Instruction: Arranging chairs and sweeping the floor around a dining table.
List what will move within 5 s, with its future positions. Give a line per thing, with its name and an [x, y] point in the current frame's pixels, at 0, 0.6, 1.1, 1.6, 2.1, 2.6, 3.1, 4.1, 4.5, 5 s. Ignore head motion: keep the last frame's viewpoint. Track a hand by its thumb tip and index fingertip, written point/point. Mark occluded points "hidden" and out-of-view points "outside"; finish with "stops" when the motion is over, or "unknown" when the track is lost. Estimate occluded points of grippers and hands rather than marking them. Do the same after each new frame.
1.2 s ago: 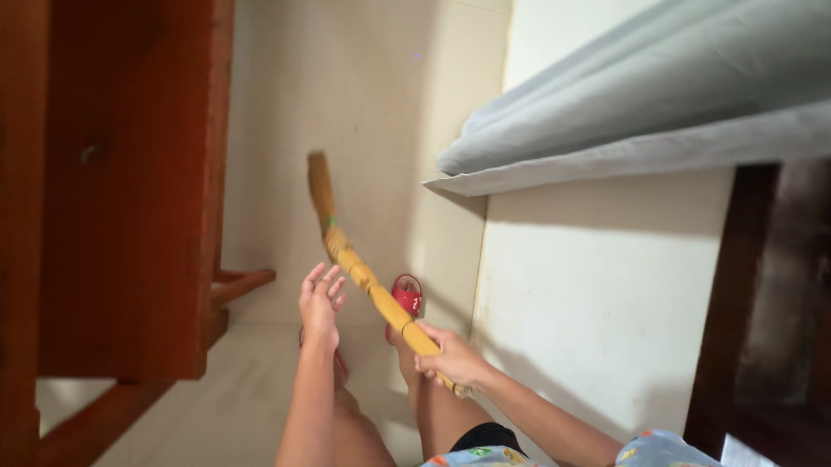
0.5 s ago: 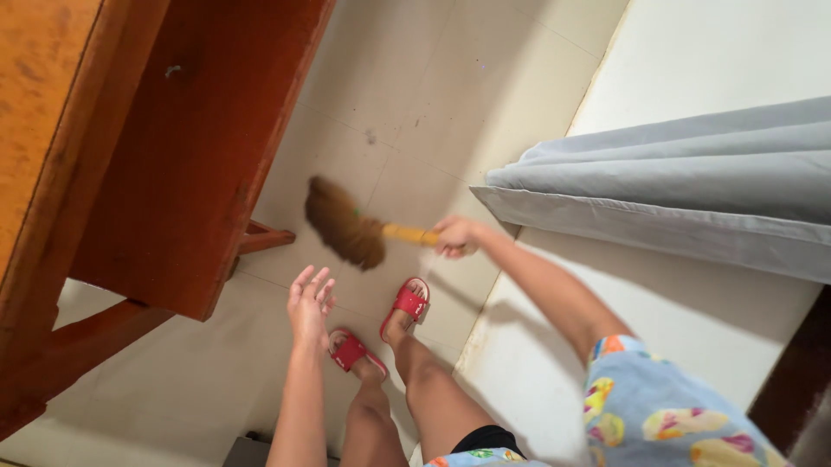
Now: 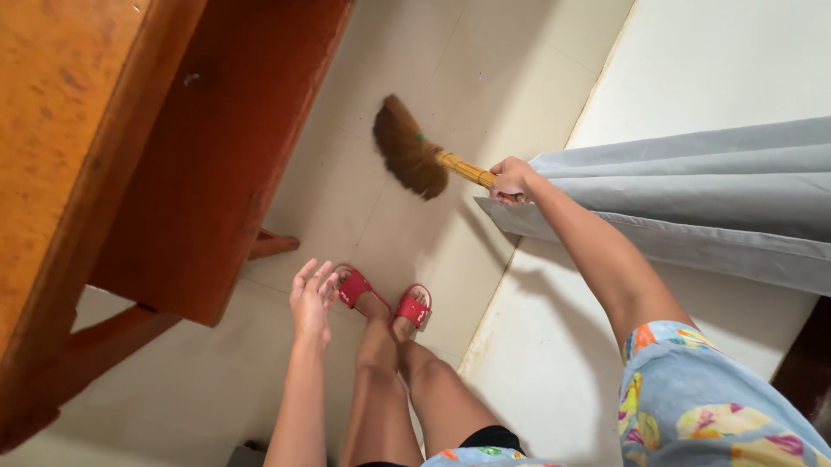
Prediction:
soft grass broom with yellow handle: [444, 158] [381, 216] [353, 210] [426, 92] [514, 41] [424, 162] [469, 156] [508, 53] [402, 191] [419, 52]
left hand: [316, 274]/[314, 262] [304, 253]/[305, 239] [332, 249]/[328, 238] [381, 206]/[375, 198] [405, 179]/[398, 172] [404, 175]/[397, 169] [414, 175]/[407, 169] [421, 166]/[413, 160] [400, 176]/[392, 171] [396, 145]/[388, 140]
right hand: [492, 197]/[484, 189] [475, 290]/[456, 255] [404, 232]/[389, 221] [474, 123]/[463, 109] [583, 102]/[568, 81] [514, 208]/[482, 189] [533, 183]/[513, 168] [602, 119]/[577, 90] [433, 204]/[419, 200] [456, 83]/[445, 70]

